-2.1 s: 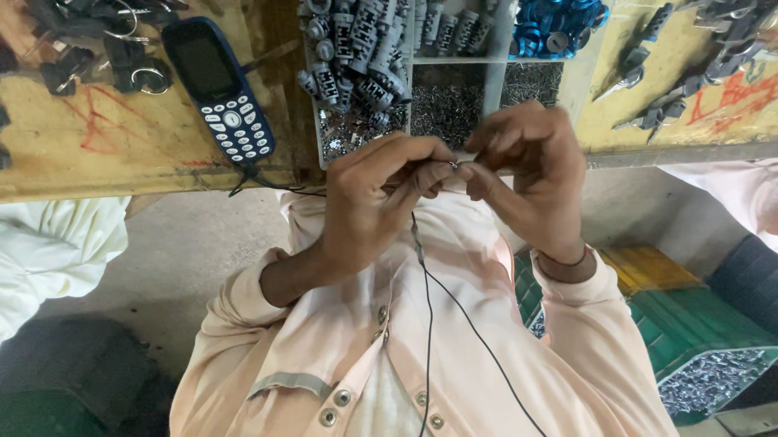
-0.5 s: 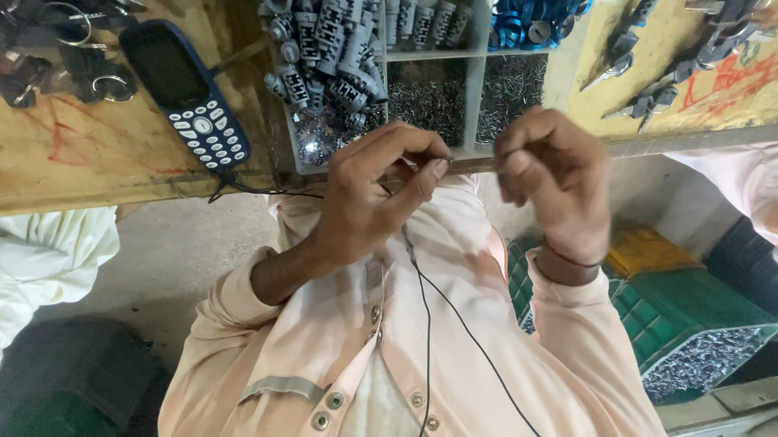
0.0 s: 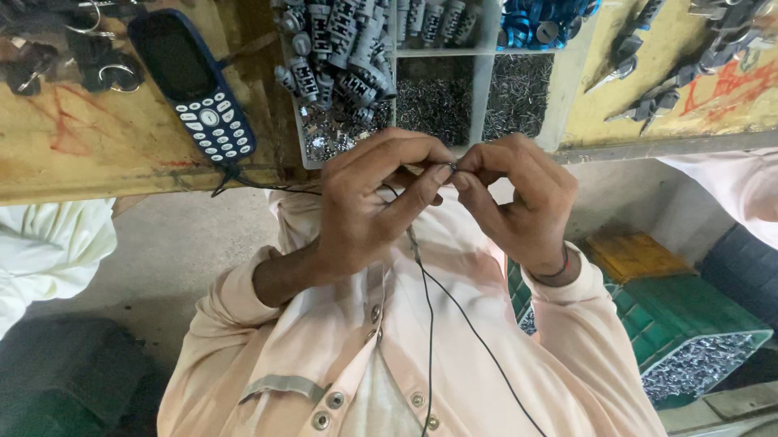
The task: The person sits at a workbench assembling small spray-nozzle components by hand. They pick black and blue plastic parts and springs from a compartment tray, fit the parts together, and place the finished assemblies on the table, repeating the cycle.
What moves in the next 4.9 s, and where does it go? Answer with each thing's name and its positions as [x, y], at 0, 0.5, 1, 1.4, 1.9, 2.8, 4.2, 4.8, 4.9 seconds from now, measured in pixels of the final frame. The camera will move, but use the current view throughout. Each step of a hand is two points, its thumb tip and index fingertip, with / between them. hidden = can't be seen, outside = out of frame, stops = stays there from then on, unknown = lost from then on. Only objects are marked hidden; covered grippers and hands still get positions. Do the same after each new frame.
key bunch with lock cylinder: [626, 52] [626, 52] [626, 52] [626, 52] [626, 52] [626, 52] [626, 52] [632, 63] [636, 66]
grey lock cylinder: hidden hidden hidden [457, 169] [448, 165] [443, 168] [447, 173] [447, 189] [448, 186]
blue cap: hidden hidden hidden hidden hidden hidden [456, 174] [461, 191] [463, 188]
tiny metal shutter plate: [451, 168] [440, 182] [442, 185] [444, 177] [439, 169] hidden hidden hidden hidden
left hand: [441, 172]/[446, 153] [432, 190]/[436, 180] [429, 191]/[438, 182] [434, 183]/[433, 175] [433, 173]/[421, 176] [431, 172]/[413, 173] [442, 192]/[430, 188] [459, 203]/[461, 173] [463, 202]/[464, 168]
right hand: [459, 170]/[471, 163] [449, 184]/[458, 175] outside [444, 169]/[462, 146] [457, 161]/[459, 146] [462, 158]/[458, 150] [463, 179]/[478, 163] [611, 67]/[651, 57] [615, 77]/[648, 67]

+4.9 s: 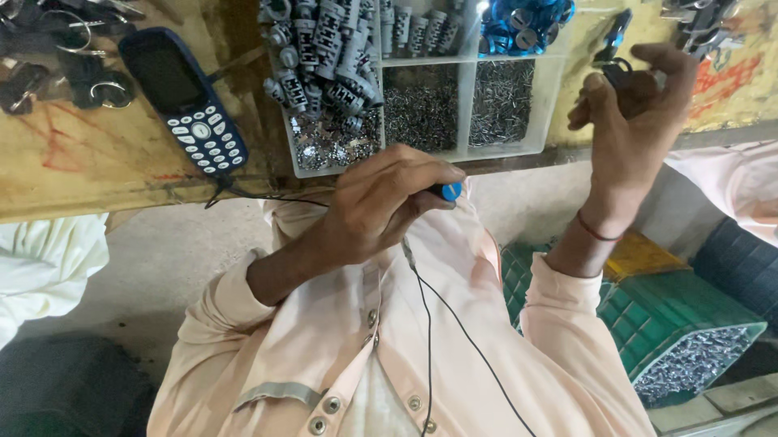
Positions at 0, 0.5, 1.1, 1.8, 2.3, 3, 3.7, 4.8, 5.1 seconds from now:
key bunch with lock cylinder: [615, 68] [452, 146] hidden hidden hidden hidden hidden hidden hidden
grey lock cylinder: [438, 189] [422, 180] hidden hidden hidden hidden hidden hidden hidden
blue cap: [452, 191] [436, 182] hidden hidden hidden hidden hidden hidden hidden
tiny metal shutter plate: hidden hidden hidden hidden [436, 159] [432, 171] [441, 161] [423, 173] [433, 182]
left hand: [453, 204]/[453, 171] [435, 193]/[431, 166] [351, 158]/[338, 162] [361, 167]/[367, 152] [425, 161]/[431, 147] [422, 178]/[423, 166] [433, 167]/[431, 156] [414, 179]/[422, 171] [423, 187]/[429, 183]
right hand: [596, 79]/[627, 68] [442, 237]/[484, 167] [457, 121]/[470, 78] [428, 126]/[432, 116] [447, 172]/[450, 156] [455, 161]/[463, 141] [482, 142]/[490, 135] [453, 128]/[454, 112] outside

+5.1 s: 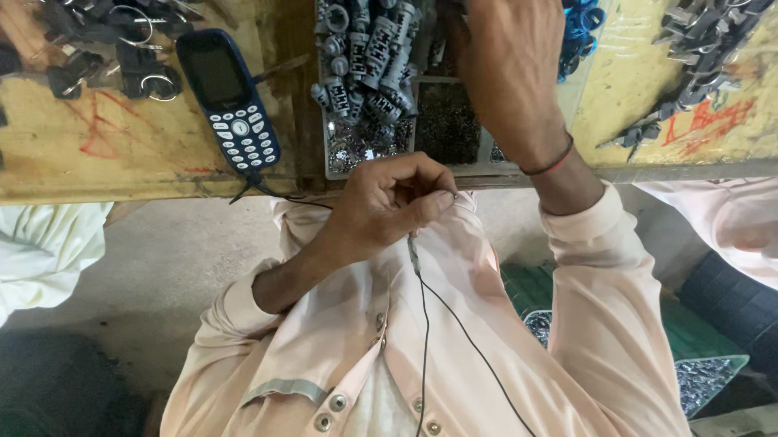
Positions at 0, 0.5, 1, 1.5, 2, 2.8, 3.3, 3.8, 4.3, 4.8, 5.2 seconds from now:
grey lock cylinder: hidden hidden [466, 179] [461, 172] [444, 171] [457, 202] [458, 205] [465, 174] [452, 183] [440, 194] [446, 200]
blue cap: hidden hidden hidden hidden hidden hidden [597, 56] [481, 179] [454, 186] [452, 195] [459, 203]
tiny metal shutter plate: [453, 195] [461, 198] [449, 186] [450, 179] hidden hidden hidden hidden hidden hidden hidden
left hand: [444, 199]/[448, 195] [451, 204]/[452, 199] [440, 188]/[442, 186] [440, 185]/[434, 183] [433, 172]/[422, 170] [451, 212]/[455, 197] [459, 212]/[458, 204] [448, 200]/[455, 183] [454, 215]/[467, 190] [449, 202]/[460, 176] [459, 214]/[472, 190]

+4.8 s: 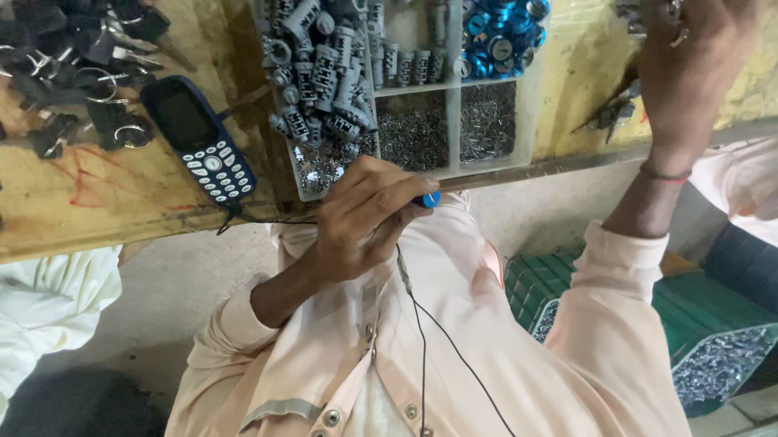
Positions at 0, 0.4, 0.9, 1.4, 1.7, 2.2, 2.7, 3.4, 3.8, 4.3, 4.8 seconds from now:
grey lock cylinder: [418, 199] [426, 205] [427, 211] [427, 210] [427, 211] [431, 213] [416, 193] [502, 119] [564, 66] stops
blue cap: [430, 199] [439, 206] [440, 213] [442, 212] [440, 214] [444, 216] [425, 195] [509, 128] [569, 80] stops
black-headed keys on ring: hidden hidden hidden [583, 55] [578, 43] [589, 61] [476, 189] [529, 139] [560, 110] stops
left hand: [426, 207]/[429, 181] [438, 218]/[444, 193] [441, 225]/[447, 203] [441, 226]/[450, 205] [438, 226]/[447, 206] [443, 236]/[450, 208] [417, 202]/[424, 176] [384, 187]/[375, 173] [346, 181]/[344, 182] [362, 189]/[359, 174] [415, 176]/[414, 155]
right hand: [666, 21]/outside [692, 20]/outside [729, 31]/[711, 37] [579, 79]/[602, 51] [593, 65]/[618, 43] [618, 81]/[612, 91] [462, 187]/[472, 178] [556, 114]/[593, 59] [413, 155]/[421, 143] [419, 153]/[423, 142] [448, 159]/[449, 156]

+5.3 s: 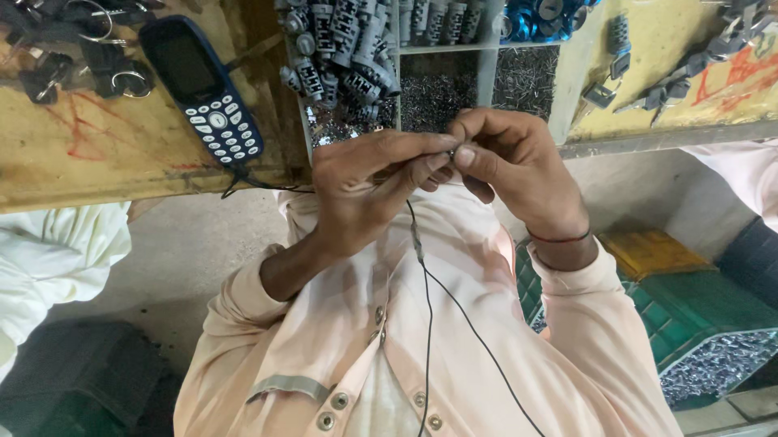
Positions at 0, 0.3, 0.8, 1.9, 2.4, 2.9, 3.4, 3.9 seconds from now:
tiny metal shutter plate: [451, 153] [445, 154] [441, 158] [431, 169] [444, 187] [444, 176] [440, 170] hidden
left hand: [437, 158]/[443, 136] [429, 154]/[428, 136] [433, 163]/[433, 150] [426, 173]/[430, 161] [432, 194]/[437, 185] [432, 181]/[434, 172] [431, 175]/[422, 175] [432, 172]/[423, 171]
right hand: [460, 151]/[452, 151] [447, 157]/[466, 133] [511, 110]/[522, 108] [446, 175]/[449, 168] outside [466, 158]/[459, 140] [460, 154]/[454, 154] [459, 157]/[450, 152]

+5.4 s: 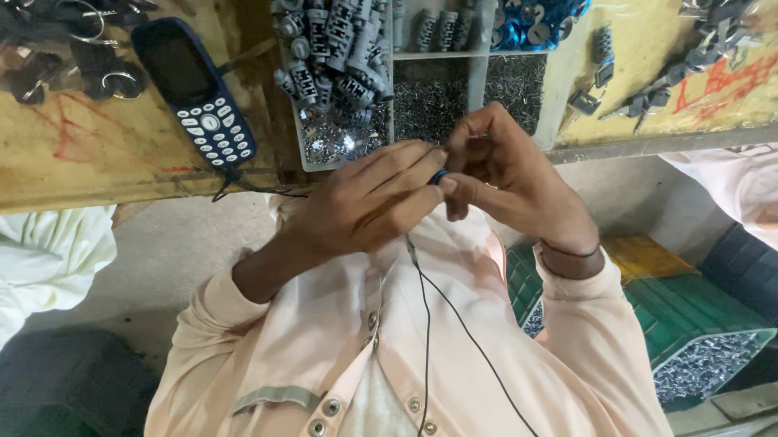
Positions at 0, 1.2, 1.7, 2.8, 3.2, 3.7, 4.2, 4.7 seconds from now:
grey lock cylinder: [603, 41] [404, 76] hidden hidden hidden hidden hidden hidden
blue cap: [605, 58] [416, 93] hidden hidden hidden hidden hidden hidden
black-headed keys on ring: [593, 92] [436, 134] hidden hidden hidden hidden hidden hidden
tiny metal shutter plate: hidden hidden hidden [413, 153] [443, 136] [442, 146] [425, 163] [438, 164]
left hand: [426, 200]/[432, 180] [431, 180]/[427, 151] [363, 165]/[350, 157] [404, 150]/[409, 136] [430, 149]/[429, 125] [428, 152]/[433, 129] [420, 165]/[422, 162] [430, 170]/[429, 161]
right hand: [452, 181]/[465, 157] [432, 205]/[480, 170] [506, 83]/[536, 34] [455, 119]/[458, 114] [457, 134]/[454, 130] [458, 135]/[469, 128] [499, 118]/[519, 106] [492, 123]/[506, 105]

